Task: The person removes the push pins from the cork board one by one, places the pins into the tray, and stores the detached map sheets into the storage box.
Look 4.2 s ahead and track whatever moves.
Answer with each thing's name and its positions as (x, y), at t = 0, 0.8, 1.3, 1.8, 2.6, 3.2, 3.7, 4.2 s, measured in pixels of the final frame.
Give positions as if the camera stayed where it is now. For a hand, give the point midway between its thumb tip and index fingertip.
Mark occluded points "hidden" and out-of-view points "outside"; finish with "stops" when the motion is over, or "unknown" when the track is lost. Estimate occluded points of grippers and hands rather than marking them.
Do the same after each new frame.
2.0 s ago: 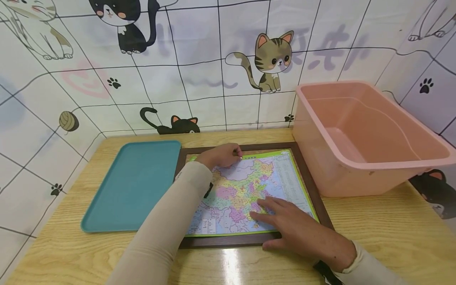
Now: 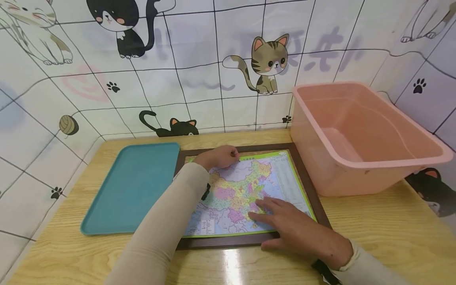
small silver push pin: (238, 159) (236, 160) (230, 164) (225, 166) (213, 164) (205, 163) (198, 163) (189, 165)
left hand: (241, 159) (239, 161) (232, 164) (227, 166) (215, 164) (206, 163) (199, 163) (190, 164)

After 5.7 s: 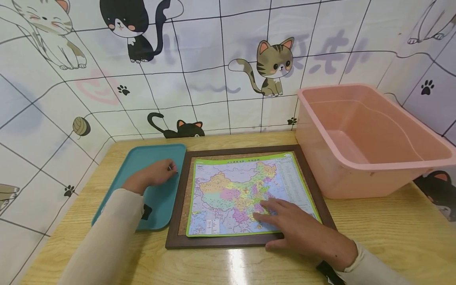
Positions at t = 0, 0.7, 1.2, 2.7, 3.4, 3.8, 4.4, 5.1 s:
left hand: (178, 172) (178, 174) (178, 174) (176, 164) (194, 156) (197, 162) (200, 169) (202, 169)

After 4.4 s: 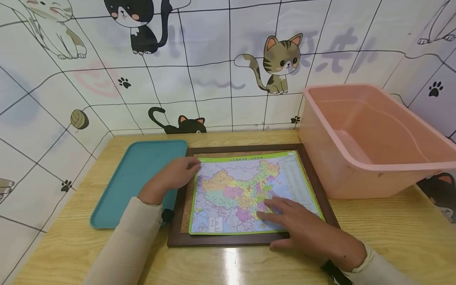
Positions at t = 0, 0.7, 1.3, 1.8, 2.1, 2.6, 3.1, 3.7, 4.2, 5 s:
left hand: (203, 166) (205, 167) (204, 164) (200, 158) (198, 161) (196, 173) (196, 174) (197, 166) (199, 167) (203, 166)

